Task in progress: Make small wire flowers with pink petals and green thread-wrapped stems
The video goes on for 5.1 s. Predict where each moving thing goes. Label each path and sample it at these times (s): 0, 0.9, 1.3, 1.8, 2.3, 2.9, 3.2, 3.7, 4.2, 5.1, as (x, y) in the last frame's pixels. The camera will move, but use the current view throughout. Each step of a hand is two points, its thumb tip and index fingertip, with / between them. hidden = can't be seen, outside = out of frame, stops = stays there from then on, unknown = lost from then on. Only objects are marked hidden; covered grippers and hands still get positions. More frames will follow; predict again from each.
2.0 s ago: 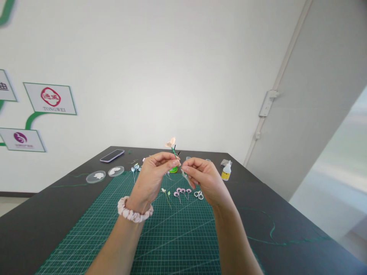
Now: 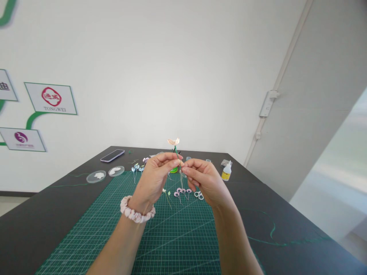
long green thread: (272, 243) (272, 244) (277, 246) (273, 244) (262, 240) (257, 238) (258, 238) stops

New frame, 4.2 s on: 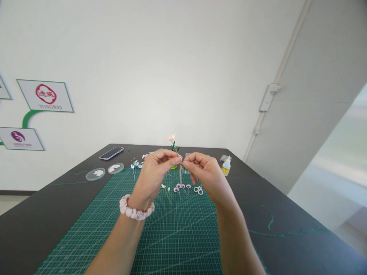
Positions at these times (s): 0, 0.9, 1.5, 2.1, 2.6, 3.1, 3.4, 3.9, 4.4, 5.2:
left hand: (184, 160)/(180, 158) (182, 159)/(179, 159) (183, 159)/(180, 159) (182, 160)/(181, 159) (183, 160)/(182, 161) (183, 160)/(183, 165) (183, 160)/(183, 165) (185, 161)/(182, 168) (185, 159)/(182, 160) (183, 159)/(179, 162)

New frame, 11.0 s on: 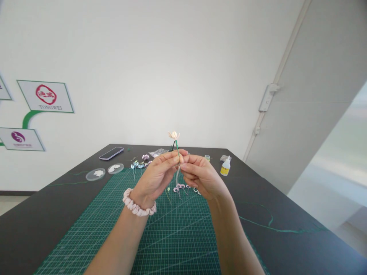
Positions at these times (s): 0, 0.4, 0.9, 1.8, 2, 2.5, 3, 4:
left hand: (183, 157)/(183, 164) (183, 156)/(182, 163) (180, 153)/(183, 153) (183, 157)/(180, 160) (182, 160)/(180, 162) stops
right hand: (179, 164)/(184, 170) (178, 163)/(183, 170) (179, 158)/(180, 162) (181, 161)/(181, 168) stops

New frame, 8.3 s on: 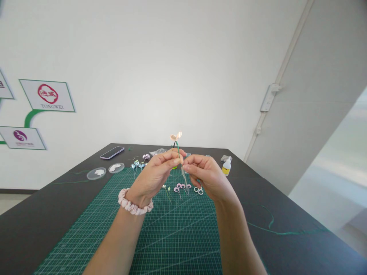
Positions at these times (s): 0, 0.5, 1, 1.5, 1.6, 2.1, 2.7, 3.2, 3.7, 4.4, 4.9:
left hand: (184, 159)/(183, 167) (184, 159)/(184, 165) (182, 155)/(180, 155) stops

